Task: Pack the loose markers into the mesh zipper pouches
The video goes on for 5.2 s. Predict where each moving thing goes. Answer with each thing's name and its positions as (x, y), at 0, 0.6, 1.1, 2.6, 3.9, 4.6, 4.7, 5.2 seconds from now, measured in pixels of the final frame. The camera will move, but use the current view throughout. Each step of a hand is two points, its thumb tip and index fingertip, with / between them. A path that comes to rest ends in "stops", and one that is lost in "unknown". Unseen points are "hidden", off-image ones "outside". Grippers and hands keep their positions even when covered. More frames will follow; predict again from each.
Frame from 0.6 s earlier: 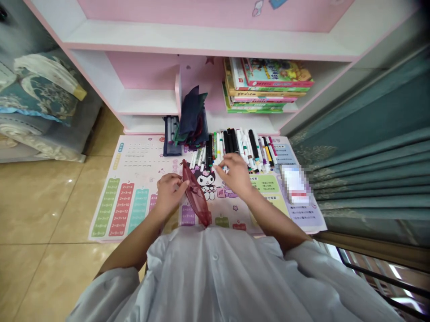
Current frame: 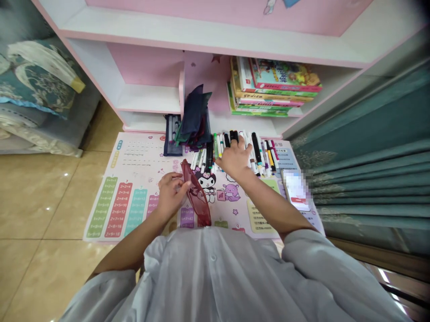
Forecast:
light green marker: (216, 147) (216, 147) (216, 147) (215, 147) (193, 187) (200, 191) stops
left hand: (189, 182)/(185, 190) (188, 181)/(185, 189) (187, 179)/(186, 187) (186, 180)/(184, 188) (187, 180)/(184, 184) (195, 181)/(192, 185) stops
right hand: (217, 157)/(225, 152) (217, 155)/(221, 153) (203, 200)/(204, 203) (216, 154)/(220, 149) (196, 198)/(197, 193) (206, 189)/(207, 192) (213, 174)/(213, 177) (207, 157)/(212, 152)

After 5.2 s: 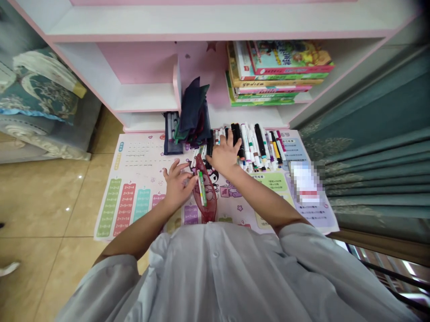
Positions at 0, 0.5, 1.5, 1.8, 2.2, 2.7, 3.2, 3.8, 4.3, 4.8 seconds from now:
black marker: (210, 145) (210, 145) (213, 147) (219, 159) (207, 183) (205, 183) (204, 188) stops
black marker with blue band: (232, 143) (232, 143) (232, 143) (232, 143) (232, 143) (232, 143) (232, 143) (231, 144) (215, 189) (206, 182)
right hand: (208, 154)/(213, 149) (210, 155)/(213, 148) (213, 154)/(217, 146) (216, 172)/(219, 175) (204, 195)/(207, 192) (201, 195)/(206, 190) (230, 155)/(236, 153) (232, 161)/(232, 161) (221, 208)/(225, 213) (208, 199)/(210, 197)

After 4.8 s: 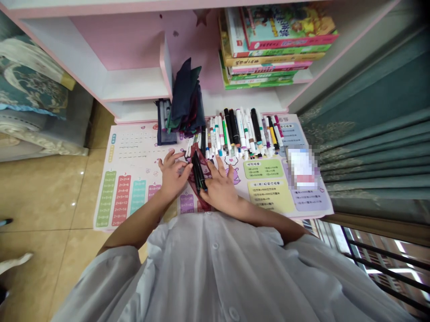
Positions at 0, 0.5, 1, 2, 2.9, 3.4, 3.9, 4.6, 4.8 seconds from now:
white marker with blue band: hidden hidden hidden hidden hidden (211, 162) (198, 170) stops
right hand: (202, 188)/(205, 186) (213, 152)/(216, 154) (216, 142)/(222, 139) (202, 184)/(203, 185) (216, 152)/(217, 153) (217, 173)/(220, 179) (205, 185)/(205, 185) (212, 150)/(217, 150) (214, 149)/(215, 150)

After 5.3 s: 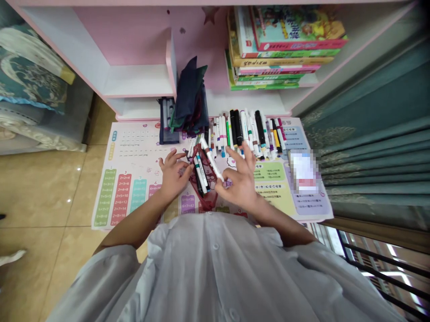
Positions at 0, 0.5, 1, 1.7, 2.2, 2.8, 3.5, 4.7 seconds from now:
red mesh zipper pouch: (204, 182) (203, 184) (200, 184) (205, 183) (205, 183) (201, 184) (204, 184) (193, 182)
white marker with purple band: (212, 161) (205, 177) (204, 167) (206, 168) (206, 168) (206, 168) (206, 168) hidden
white marker with brown band: hidden (213, 140) (213, 140) (213, 140) (213, 142) (204, 173) (204, 174) hidden
left hand: (191, 166)/(189, 171) (191, 166)/(189, 170) (191, 165)/(189, 171) (191, 165)/(188, 171) (190, 166)/(188, 172) (191, 165)/(189, 171) (188, 169)/(189, 171) (182, 171)/(183, 174)
right hand: (220, 178)/(226, 182) (214, 197)/(220, 201) (206, 187)/(209, 188) (211, 146)/(215, 146) (218, 150)/(219, 153) (212, 187)/(214, 191) (212, 167)/(210, 167) (221, 178)/(226, 180)

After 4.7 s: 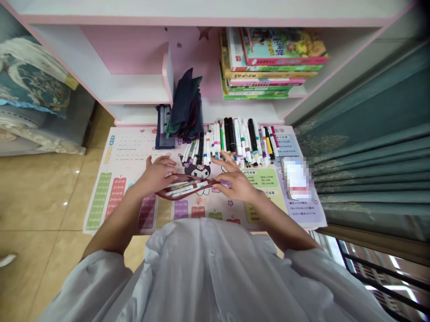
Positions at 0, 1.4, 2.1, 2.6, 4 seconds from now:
red mesh zipper pouch: (186, 187) (176, 184) (173, 182) (175, 184) (173, 185)
left hand: (176, 176)/(176, 179) (211, 178)/(210, 180) (211, 178)/(207, 178) (209, 179)/(209, 180) (205, 178)/(203, 182)

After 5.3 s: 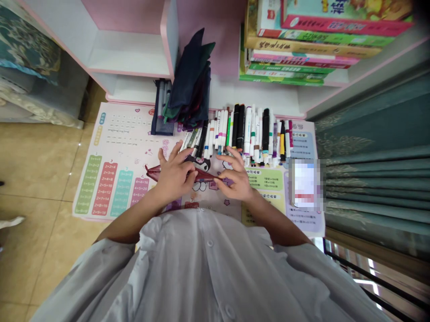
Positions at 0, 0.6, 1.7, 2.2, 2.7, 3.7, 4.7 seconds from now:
left hand: (194, 171)/(192, 176) (192, 170)/(189, 175) (185, 168)/(185, 174) (182, 168)/(182, 174) (179, 167)/(179, 173) (173, 165)/(174, 171) (165, 162)/(166, 167)

